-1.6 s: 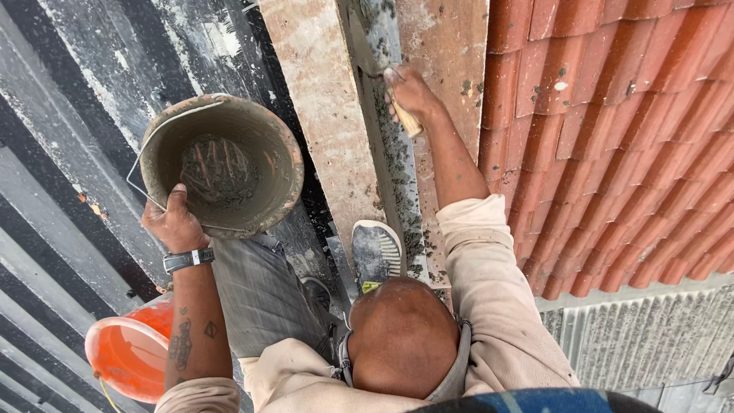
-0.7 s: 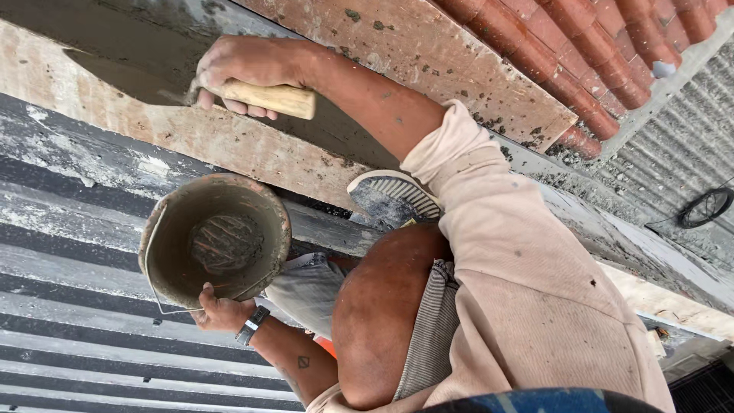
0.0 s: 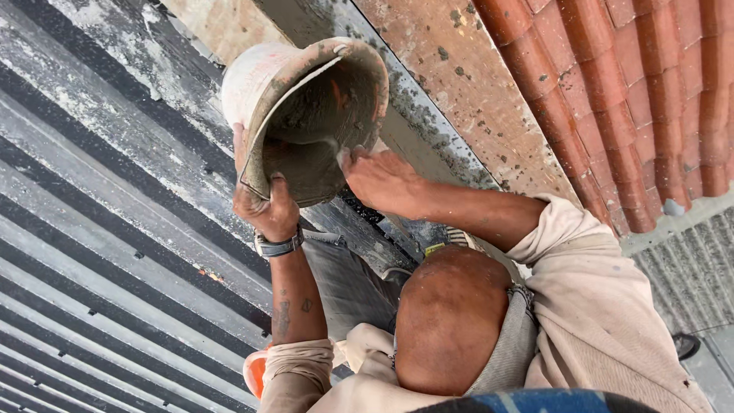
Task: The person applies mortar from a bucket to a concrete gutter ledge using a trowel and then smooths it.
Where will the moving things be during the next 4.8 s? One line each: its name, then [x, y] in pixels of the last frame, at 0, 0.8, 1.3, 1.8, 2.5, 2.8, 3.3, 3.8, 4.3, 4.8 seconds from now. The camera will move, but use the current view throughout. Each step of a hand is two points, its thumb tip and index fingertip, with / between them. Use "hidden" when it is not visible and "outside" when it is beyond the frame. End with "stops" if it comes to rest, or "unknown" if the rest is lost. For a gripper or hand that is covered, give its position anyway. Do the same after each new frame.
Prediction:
mortar-coated bucket with wire handle: [304, 118] [297, 107] [325, 80] [186, 155] [231, 186] [232, 175] [222, 180] [225, 181] [220, 180] [231, 176]
wooden-handled trowel: [339, 155] [328, 149] [326, 154] [459, 40] [461, 58] [416, 91] [389, 96] [361, 56] [429, 132] [387, 26]
left hand: [273, 168]/[255, 136] [289, 175]/[290, 148] [299, 142]/[278, 113] [151, 208]/[165, 190] [205, 221]/[201, 215] [203, 204]/[200, 199] [192, 209]/[189, 207] [194, 210]/[188, 204] [190, 210]/[180, 204] [200, 203]/[192, 197]
right hand: [365, 180]/[352, 154] [336, 160]/[341, 159] [338, 182]/[322, 175] [438, 78]/[433, 67] [438, 83]/[447, 75] [413, 117]/[416, 110] [403, 85]/[396, 99] [372, 61]/[366, 53] [437, 130]/[434, 124] [402, 32]/[399, 25]

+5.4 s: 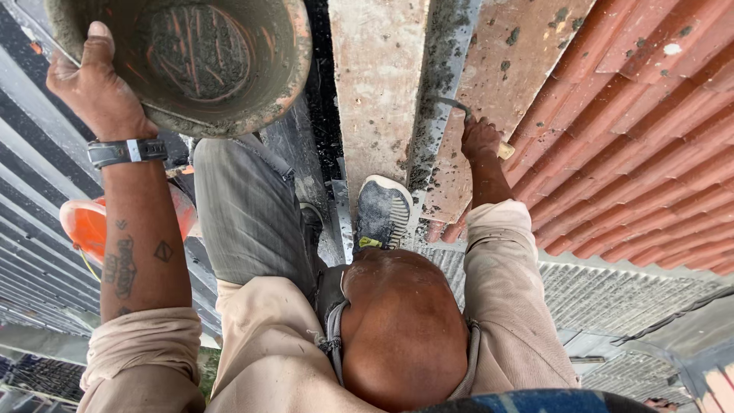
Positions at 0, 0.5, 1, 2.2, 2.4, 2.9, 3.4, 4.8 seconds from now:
mortar-coated bucket with wire handle: [183, 52] hidden hidden outside outside [166, 38] outside [168, 40]
wooden-handled trowel: [463, 109] [440, 135] [448, 165] [341, 333] [352, 332] [419, 227] [407, 177] [423, 150]
right hand: [469, 125]/[475, 115] [448, 149]/[451, 145] [444, 190]/[445, 188] [321, 335]/[329, 337] [338, 337]/[352, 335] [409, 234]/[419, 233] [410, 181]/[405, 183] [420, 162]/[417, 154]

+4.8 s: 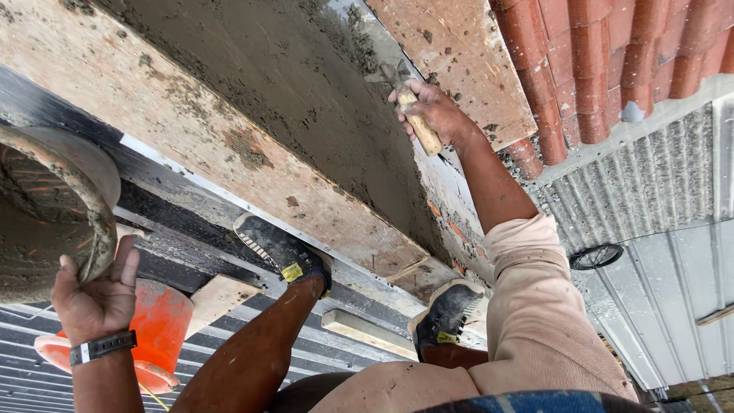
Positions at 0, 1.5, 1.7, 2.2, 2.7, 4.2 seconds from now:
mortar-coated bucket with wire handle: [48, 212] [31, 171] [28, 179] outside outside outside
wooden-handled trowel: [397, 86] [380, 122] [369, 131] [348, 116] [379, 114] [309, 10]
left hand: [57, 259]/[86, 233] [57, 240]/[52, 225] [75, 245]/[65, 233] [43, 227]/[50, 208] [36, 245]/[39, 226] [57, 238]/[55, 224]
right hand: [404, 104]/[394, 97] [390, 124]/[388, 133] [372, 133]/[381, 146] [371, 133]/[376, 125] [398, 123]/[390, 122] [329, 65]/[310, 62]

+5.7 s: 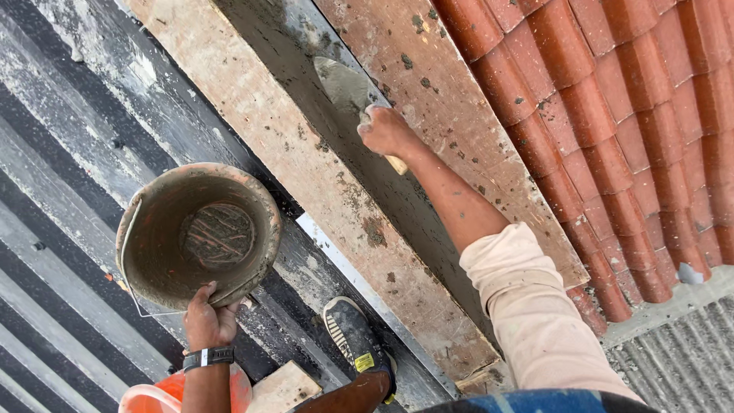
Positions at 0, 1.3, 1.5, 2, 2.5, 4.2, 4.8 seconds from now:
mortar-coated bucket with wire handle: [200, 237] [201, 235] [201, 236] [198, 239] [213, 223] [242, 225] [229, 244]
wooden-handled trowel: [360, 107] [349, 119] [336, 117] [368, 137] [399, 175] [480, 257] [459, 263]
left hand: [210, 283]/[213, 278] [206, 284]/[210, 278] [210, 285]/[215, 276] [209, 288]/[213, 281] [228, 272]/[228, 266] [203, 272]/[212, 257] unknown
right hand: [361, 125]/[369, 119] [349, 140]/[355, 133] [342, 142]/[350, 134] [374, 159]/[377, 154] [409, 200]/[413, 190] [491, 258]/[486, 261] [468, 270]/[462, 270]

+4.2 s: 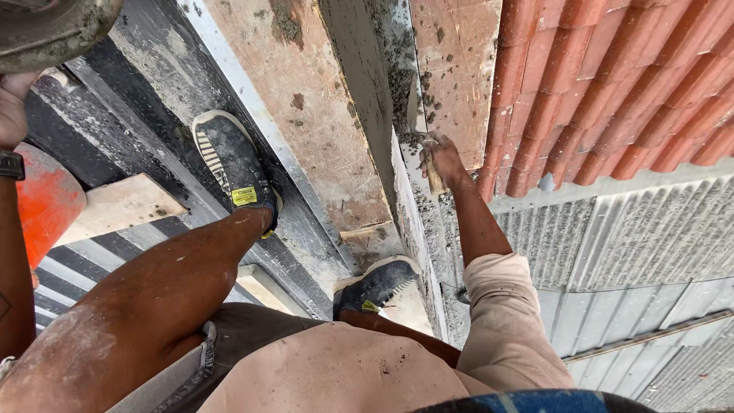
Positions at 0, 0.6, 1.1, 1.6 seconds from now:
mortar-coated bucket with wire handle: [48, 25] [21, 58] outside outside
wooden-handled trowel: [420, 138] [395, 142] [364, 211] [326, 170]
right hand: [431, 140]/[425, 144] [404, 153]/[397, 151] [377, 250]/[389, 223] [325, 198]/[351, 182]

